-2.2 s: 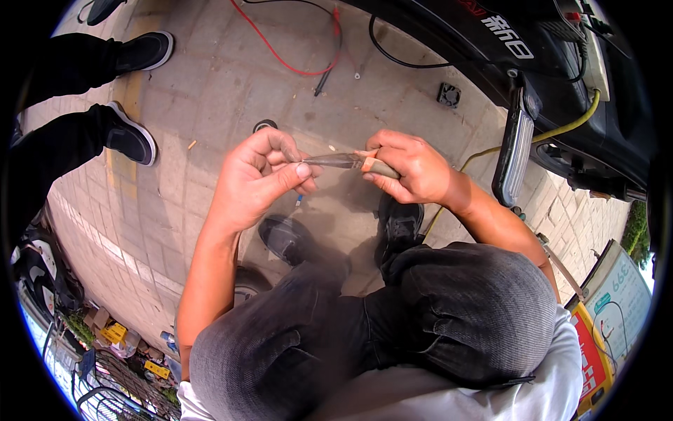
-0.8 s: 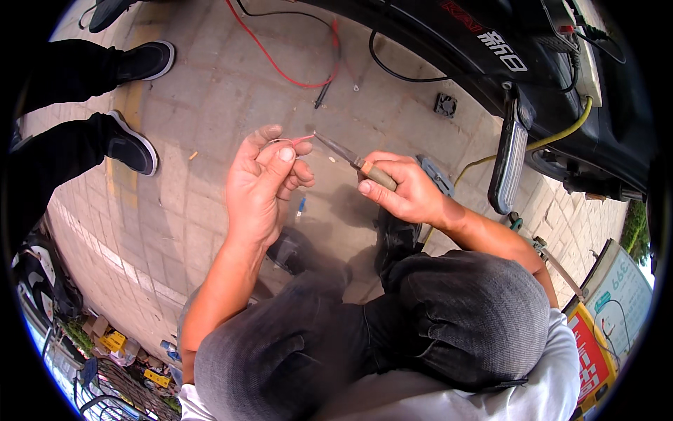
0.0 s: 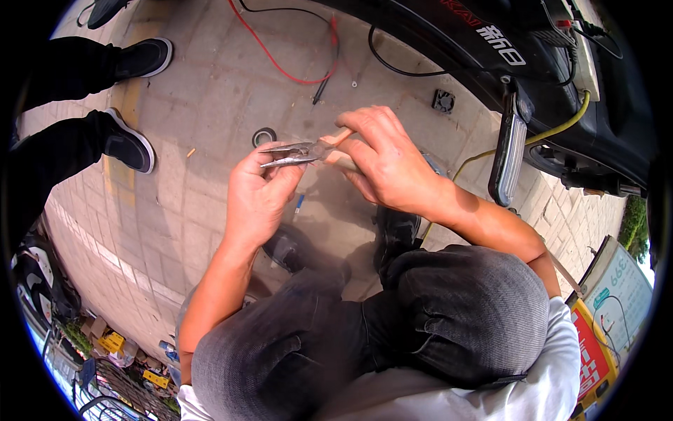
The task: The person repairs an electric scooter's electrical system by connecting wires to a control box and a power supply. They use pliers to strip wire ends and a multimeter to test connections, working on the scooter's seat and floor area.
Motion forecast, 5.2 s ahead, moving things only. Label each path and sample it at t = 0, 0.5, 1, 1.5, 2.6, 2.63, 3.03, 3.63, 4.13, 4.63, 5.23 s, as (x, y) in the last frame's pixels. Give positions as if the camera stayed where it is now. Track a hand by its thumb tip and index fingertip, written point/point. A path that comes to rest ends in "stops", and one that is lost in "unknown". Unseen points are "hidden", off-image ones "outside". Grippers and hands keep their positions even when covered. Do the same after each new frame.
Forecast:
needle-nose pliers with orange handles: (321, 153) (322, 159) (342, 138) (323, 154) (312, 147) (312, 147) (317, 152) (308, 151) (328, 164) (334, 149) (334, 149)
short thin wire with white connector: (293, 156) (300, 163) (306, 170) (281, 139) (291, 152) (290, 152) (293, 147) (292, 157) (297, 157) (313, 186) (321, 179)
left hand: (300, 160)/(299, 154) (303, 168)/(308, 165) (298, 162)/(304, 165) (278, 137)/(284, 136) (285, 140)/(296, 145) (287, 140)/(297, 146) (288, 142)/(294, 156) (288, 145)/(295, 156) (291, 156)/(297, 163) (312, 188)/(316, 184) (263, 204)/(263, 205)
right hand: (343, 166)/(343, 142) (347, 178)/(335, 155) (355, 149)/(332, 169) (336, 189)/(324, 162) (323, 181)/(314, 148) (323, 181)/(313, 150) (326, 186)/(316, 177) (321, 185)/(316, 164) (353, 159)/(357, 191) (316, 192)/(320, 189) (322, 183)/(320, 184)

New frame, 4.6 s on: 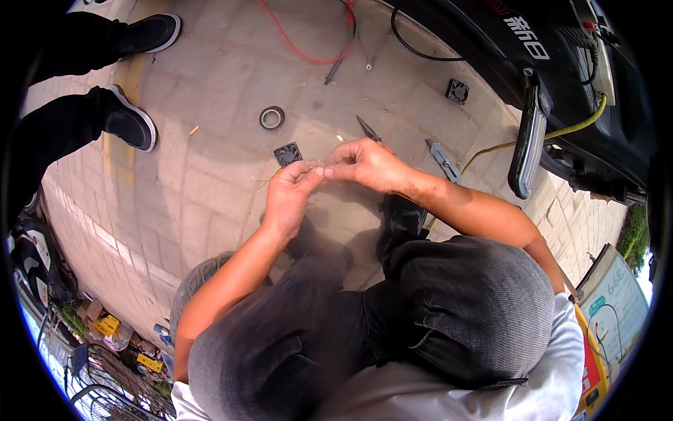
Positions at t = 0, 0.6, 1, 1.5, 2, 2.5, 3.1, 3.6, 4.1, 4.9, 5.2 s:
short thin wire with white connector: (322, 168) (330, 161) (334, 144) (333, 132) (332, 136) (332, 142) (349, 160) (351, 160) (355, 160) (351, 165) (354, 158)
small black cooling fan with yellow lead: (288, 155) (288, 155) (290, 152) hidden hidden hidden (340, 141) (345, 134) (347, 138) (338, 138) (339, 139)
left hand: (321, 170)/(324, 167) (266, 186)/(267, 187) (272, 167)/(273, 165) (311, 151)/(308, 145) (323, 152)/(320, 146) (324, 156)/(317, 138) (324, 169)/(317, 167) (311, 167)/(317, 166) (321, 169)/(323, 160) (321, 176)/(323, 177) (324, 168)/(320, 156)
right hand: (325, 174)/(328, 171) (331, 166)/(328, 167) (339, 153)/(334, 151) (340, 144)/(341, 137) (335, 143)/(334, 138) (335, 149)/(335, 146) (340, 168)/(338, 161) (346, 166)/(344, 162) (346, 169)/(343, 160) (349, 169)/(349, 166) (349, 166)/(349, 161)

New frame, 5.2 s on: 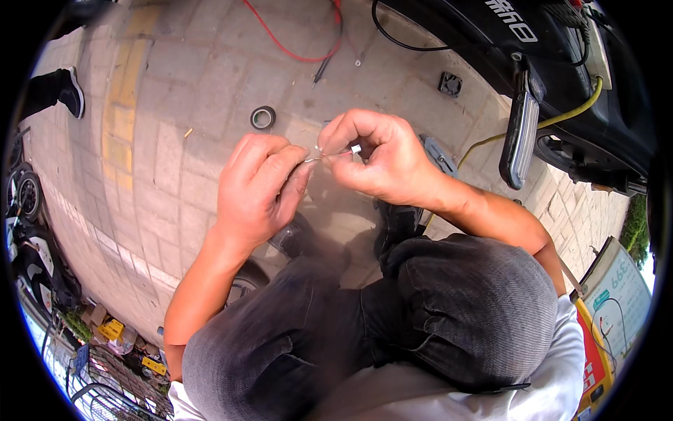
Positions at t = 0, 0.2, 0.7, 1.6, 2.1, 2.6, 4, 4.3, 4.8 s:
short thin wire with white connector: (338, 154) (336, 158) (328, 143) (320, 141) (314, 148) (306, 165) (303, 183) (306, 174) (306, 174)
small black cooling fan with yellow lead: (316, 135) (316, 135) (313, 124) (314, 126) (316, 120) (298, 126) (310, 198) (284, 107) (299, 111)
left hand: (308, 165)/(303, 153) (297, 159)/(303, 174) (304, 145)/(307, 139) (304, 149)/(297, 139) (306, 153)/(301, 139) (294, 152)/(294, 152) (300, 177)/(293, 165) (299, 168)/(292, 158) (299, 167)/(294, 161)
right hand: (334, 163)/(333, 158) (333, 164)/(334, 161) (327, 154)/(323, 142) (329, 150)/(304, 127) (329, 149)/(335, 138) (318, 154)/(319, 150) (328, 167)/(321, 149) (319, 148)/(322, 165) (315, 152)/(321, 166)

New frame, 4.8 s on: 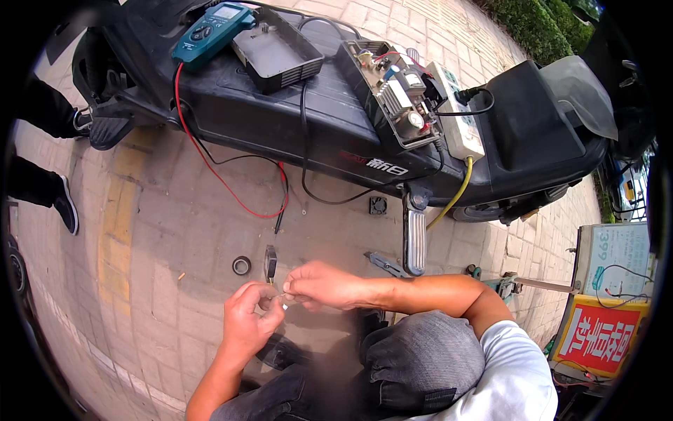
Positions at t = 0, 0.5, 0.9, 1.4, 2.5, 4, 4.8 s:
short thin wire with white connector: (283, 302) (278, 303) (332, 144) hidden (358, 107) (380, 50) (367, 75)
small black cooling fan with yellow lead: (270, 262) (288, 281) (294, 224) hidden (448, 280) hidden (354, 91)
left hand: (277, 298)/(273, 295) (273, 291)/(270, 291) (324, 148)/(322, 139) (360, 103)/(359, 91) (359, 83)/(356, 92) (379, 63)/(372, 61) (362, 100)/(353, 65)
right hand: (285, 288)/(291, 296) (302, 317)/(297, 302) (413, 54)/(407, 46) (382, 65)/(379, 61) (427, 184)/(420, 163) (402, 29)/(397, 38) (383, 58)/(393, 62)

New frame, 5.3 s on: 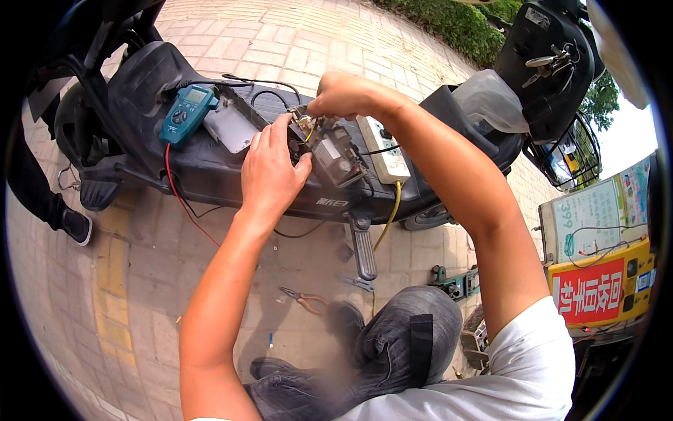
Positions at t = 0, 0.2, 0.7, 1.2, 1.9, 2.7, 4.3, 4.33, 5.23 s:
small black cooling fan with yellow lead: (296, 146) (295, 147) (296, 146) (299, 144) (299, 144) (299, 144) (295, 145) (292, 147) (313, 146)
left hand: (304, 156)/(288, 116) (304, 156)/(287, 115) (306, 156)/(288, 115) (306, 154)/(287, 112) (306, 154)/(287, 111) (307, 155)/(285, 111) (280, 129)/(298, 128) (279, 129)/(297, 128) (299, 151)/(293, 123)
right hand: (311, 111)/(331, 117) (310, 113)/(331, 115) (313, 120)/(323, 114) (315, 116)/(327, 115) (316, 119)/(323, 114) (312, 119)/(321, 116) (333, 172)/(324, 175) (334, 168)/(326, 170) (322, 150)/(317, 143)

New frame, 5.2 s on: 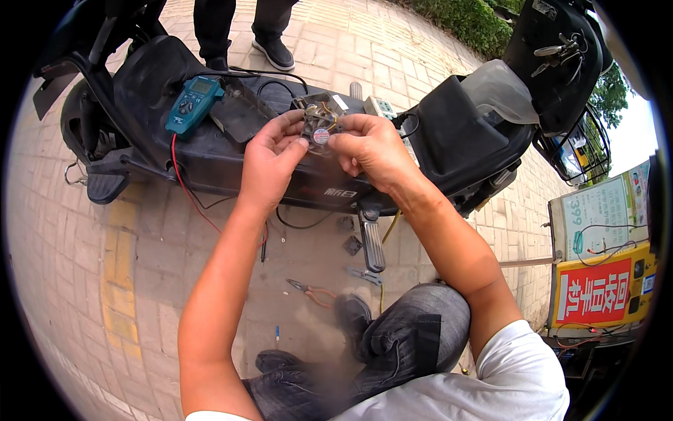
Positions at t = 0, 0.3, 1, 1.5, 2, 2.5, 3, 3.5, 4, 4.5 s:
small black cooling fan with yellow lead: (321, 136) (322, 137) (320, 137) (314, 135) (317, 130) (296, 124) (293, 127) (287, 122) stops
left hand: (307, 141)/(301, 112) (311, 143)/(311, 123) (309, 142)/(307, 125) (315, 133)/(312, 118) (323, 140)/(308, 108) (270, 106)/(302, 102) (272, 109)/(303, 106) (264, 105)/(294, 103) (281, 106)/(300, 111) (284, 107)/(301, 105)
right hand: (330, 139)/(325, 133) (335, 142)/(331, 129) (335, 138)/(334, 123) (340, 135)/(335, 124) (338, 129)/(335, 127) (336, 142)/(326, 142) (350, 133)/(337, 135) (333, 102)/(334, 97) (322, 112)/(326, 107) (357, 96)/(359, 92)

